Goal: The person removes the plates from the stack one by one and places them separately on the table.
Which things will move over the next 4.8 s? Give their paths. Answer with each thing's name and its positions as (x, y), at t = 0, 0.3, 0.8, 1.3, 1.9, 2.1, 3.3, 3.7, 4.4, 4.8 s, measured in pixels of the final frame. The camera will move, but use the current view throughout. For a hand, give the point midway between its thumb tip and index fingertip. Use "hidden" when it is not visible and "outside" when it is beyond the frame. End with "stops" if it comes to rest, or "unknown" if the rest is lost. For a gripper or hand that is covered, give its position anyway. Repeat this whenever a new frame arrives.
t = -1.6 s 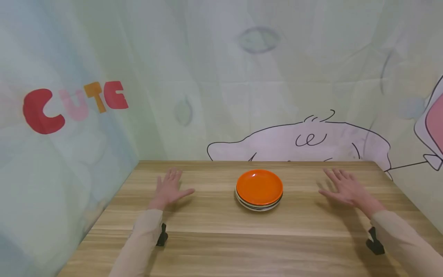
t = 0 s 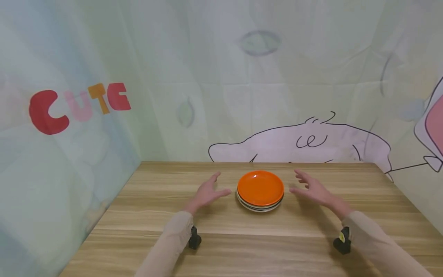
orange plate: (260, 188) (260, 188) (260, 188) (261, 188) (261, 188) (261, 187) (267, 188) (268, 186) (279, 179) (284, 180)
left hand: (217, 180) (226, 182) (233, 184) (236, 186) (238, 188) unknown
right hand: (283, 178) (278, 180) (272, 183) (268, 184) (268, 185) (269, 184) (275, 181) (276, 180) (288, 176) (293, 179)

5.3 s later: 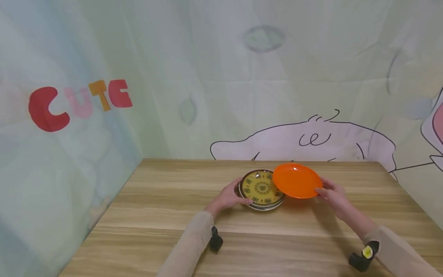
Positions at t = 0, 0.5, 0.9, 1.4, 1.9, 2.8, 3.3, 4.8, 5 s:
orange plate: (297, 181) (307, 182) (311, 185) (313, 188) (314, 191) stops
right hand: (307, 182) (317, 186) (322, 188) (324, 191) (324, 194) (324, 197) (324, 198) (304, 182) (296, 180)

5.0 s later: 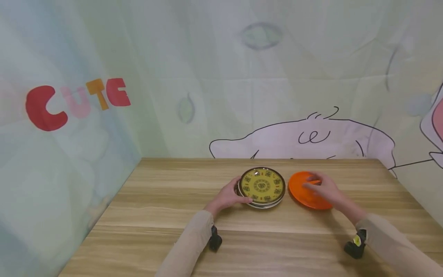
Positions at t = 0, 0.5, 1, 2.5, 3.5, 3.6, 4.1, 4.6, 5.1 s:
yellow patterned plate with brown rim: (262, 185) (262, 185) (262, 185) (266, 186) (270, 184) (272, 183) (279, 180) (289, 178) (301, 178)
right hand: (295, 178) (277, 179) (271, 180) (274, 179) (279, 177) (281, 176) (288, 175) (298, 174) (311, 175)

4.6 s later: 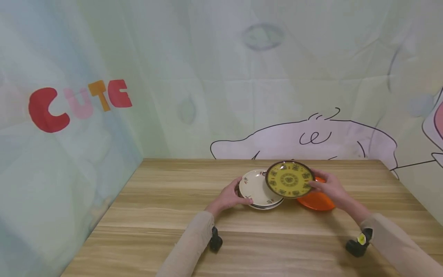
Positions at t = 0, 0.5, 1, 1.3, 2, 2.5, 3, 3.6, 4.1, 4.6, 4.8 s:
yellow patterned plate with brown rim: (290, 179) (302, 179) (317, 181) (327, 181) (341, 187) (352, 187) (362, 189) (366, 191) stops
right hand: (299, 175) (313, 176) (327, 178) (336, 180) (353, 190) (362, 193) (371, 196) (376, 197) (376, 198) stops

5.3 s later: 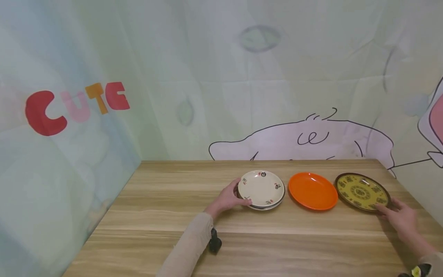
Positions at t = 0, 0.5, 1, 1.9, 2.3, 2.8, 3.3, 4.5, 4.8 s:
right hand: (375, 199) (380, 200) (352, 186) (290, 177) (278, 181) (272, 183) (271, 184) (274, 182) (275, 182)

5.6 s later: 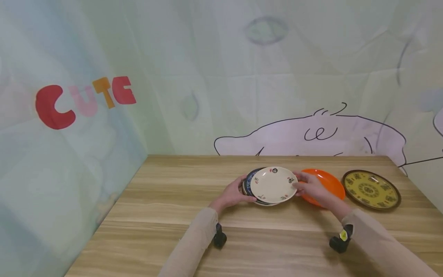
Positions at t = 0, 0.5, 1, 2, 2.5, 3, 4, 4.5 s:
cream plate with floral motifs: (274, 185) (279, 181) (286, 184) (306, 199) (320, 210) (327, 219) (335, 237) (338, 238)
right hand: (284, 177) (290, 176) (295, 179) (314, 190) (328, 199) (335, 207) (342, 221) (344, 222)

